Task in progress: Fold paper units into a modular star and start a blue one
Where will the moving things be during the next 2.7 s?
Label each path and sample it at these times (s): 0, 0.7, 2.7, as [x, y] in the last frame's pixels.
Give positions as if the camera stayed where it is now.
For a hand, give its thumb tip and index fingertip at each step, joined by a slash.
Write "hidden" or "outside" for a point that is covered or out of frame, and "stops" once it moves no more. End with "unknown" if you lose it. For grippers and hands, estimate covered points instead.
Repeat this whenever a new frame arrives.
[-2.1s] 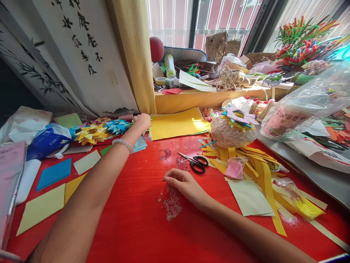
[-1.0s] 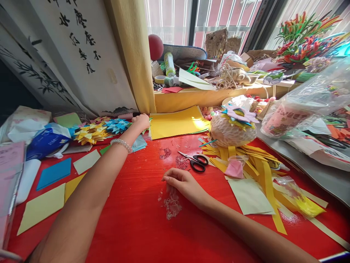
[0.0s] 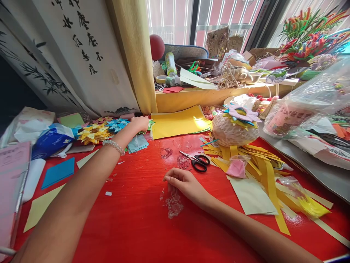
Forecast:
green and cream modular paper star: [149, 125] [142, 125] [141, 125]
left hand: [145, 132]/[146, 120] [148, 116]/[144, 113] [129, 116]/[135, 118]
right hand: [166, 178]/[167, 183] [167, 177]/[167, 182] [145, 112]/[143, 115]

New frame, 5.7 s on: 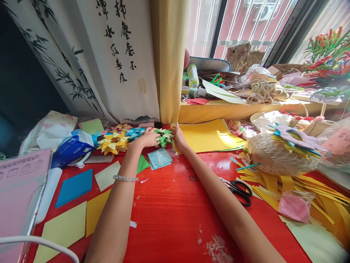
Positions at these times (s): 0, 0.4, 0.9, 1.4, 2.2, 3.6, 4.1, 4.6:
left hand: [158, 148]/[160, 140] [162, 144]/[162, 139] [163, 144]/[162, 139] [161, 143]/[161, 140] [160, 143]/[160, 141] [162, 145]/[162, 142] [164, 147]/[163, 142] [161, 135]/[162, 133]

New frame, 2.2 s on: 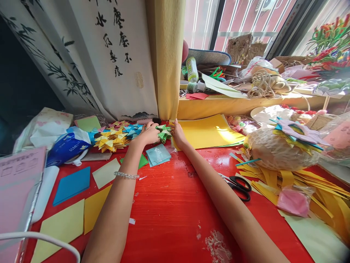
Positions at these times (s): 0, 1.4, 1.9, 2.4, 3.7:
left hand: [159, 140]/[159, 137] [161, 141]/[160, 138] [163, 143]/[161, 139] [159, 131]/[160, 129] [137, 133]/[140, 130]
right hand: [177, 119]/[171, 123] [177, 119]/[172, 123] [177, 119]/[172, 123] [170, 121]/[168, 122] [182, 114]/[179, 116]

